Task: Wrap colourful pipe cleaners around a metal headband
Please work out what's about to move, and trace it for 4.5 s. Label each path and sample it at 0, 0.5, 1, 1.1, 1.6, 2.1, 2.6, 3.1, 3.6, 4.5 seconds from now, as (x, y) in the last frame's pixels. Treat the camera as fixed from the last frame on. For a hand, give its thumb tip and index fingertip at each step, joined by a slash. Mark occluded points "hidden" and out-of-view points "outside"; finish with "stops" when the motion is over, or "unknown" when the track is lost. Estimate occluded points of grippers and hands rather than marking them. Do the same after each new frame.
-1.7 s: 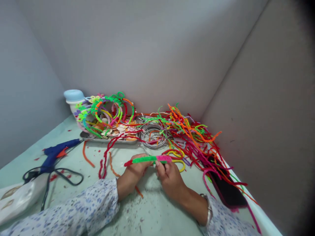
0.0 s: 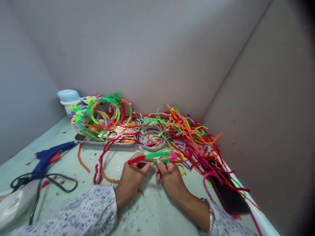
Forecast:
left hand: (154, 163)/(152, 162) (154, 163)/(152, 163) (153, 163)/(153, 161) (153, 163)/(153, 161) (153, 163)/(153, 169) (153, 162)/(154, 166) (153, 163)/(155, 166) (153, 162)/(154, 164) (152, 163)/(153, 168) (151, 162)/(150, 169)

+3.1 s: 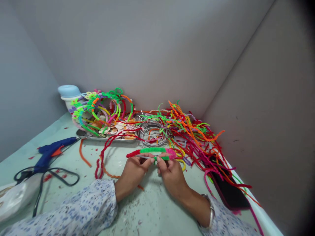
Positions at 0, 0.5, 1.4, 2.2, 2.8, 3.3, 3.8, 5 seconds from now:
metal headband wrapped in red, green and pink pipe cleaners: (152, 151) (152, 149) (151, 152) (150, 149) (150, 149) (151, 159) (151, 156) (153, 158)
left hand: (154, 158)/(155, 160) (153, 159)/(154, 163) (152, 158)/(151, 164) (151, 159)/(149, 166) (152, 159)/(150, 166) (152, 160)/(147, 167) stops

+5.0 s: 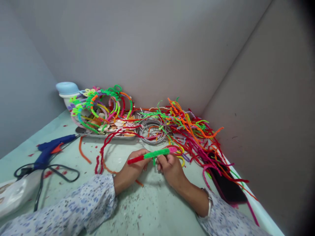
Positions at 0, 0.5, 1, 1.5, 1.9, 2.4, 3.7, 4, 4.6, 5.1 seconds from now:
metal headband wrapped in red, green and pink pipe cleaners: (153, 155) (150, 150) (156, 147) (154, 154) (153, 155) (151, 150) (153, 153) (152, 152) (150, 157) (151, 155)

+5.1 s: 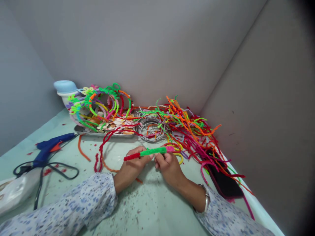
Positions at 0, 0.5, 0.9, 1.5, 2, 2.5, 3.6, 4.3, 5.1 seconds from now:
left hand: (153, 155)/(148, 160) (149, 154)/(145, 164) (150, 154)/(147, 163) (151, 154)/(147, 162) (151, 155)/(147, 161) (151, 153)/(148, 153) (151, 154)/(153, 153) (151, 153)/(150, 155) (152, 153)/(150, 155)

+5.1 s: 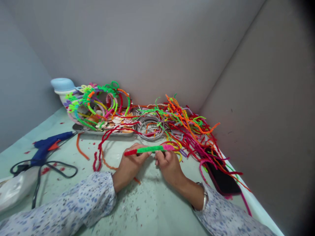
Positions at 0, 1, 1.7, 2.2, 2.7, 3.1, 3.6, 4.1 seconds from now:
left hand: (151, 151)/(150, 153) (151, 151)/(150, 158) (151, 151)/(150, 158) (150, 151)/(151, 155) (152, 151)/(148, 159) (150, 151)/(147, 159) (150, 154)/(152, 153) (150, 153)/(150, 155)
right hand: (157, 150)/(156, 162) (156, 150)/(156, 162) (155, 150)/(155, 163) (155, 150)/(155, 163) (157, 151)/(157, 161) (155, 151)/(156, 163) (158, 150)/(157, 156) (157, 151)/(158, 158)

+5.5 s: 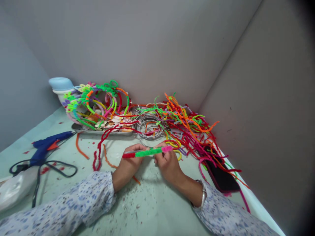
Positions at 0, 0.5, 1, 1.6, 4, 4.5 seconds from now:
metal headband wrapped in red, green and pink pipe cleaners: (148, 153) (145, 149) (152, 150) (152, 152) (148, 136) (146, 123)
left hand: (149, 151)/(147, 154) (147, 149)/(142, 158) (150, 150)/(150, 148) (149, 150)/(151, 147) unknown
right hand: (157, 150)/(155, 154) (155, 150)/(156, 155) (158, 148)/(158, 157) (158, 148)/(158, 152) (153, 148)/(154, 156) (158, 143)/(160, 150)

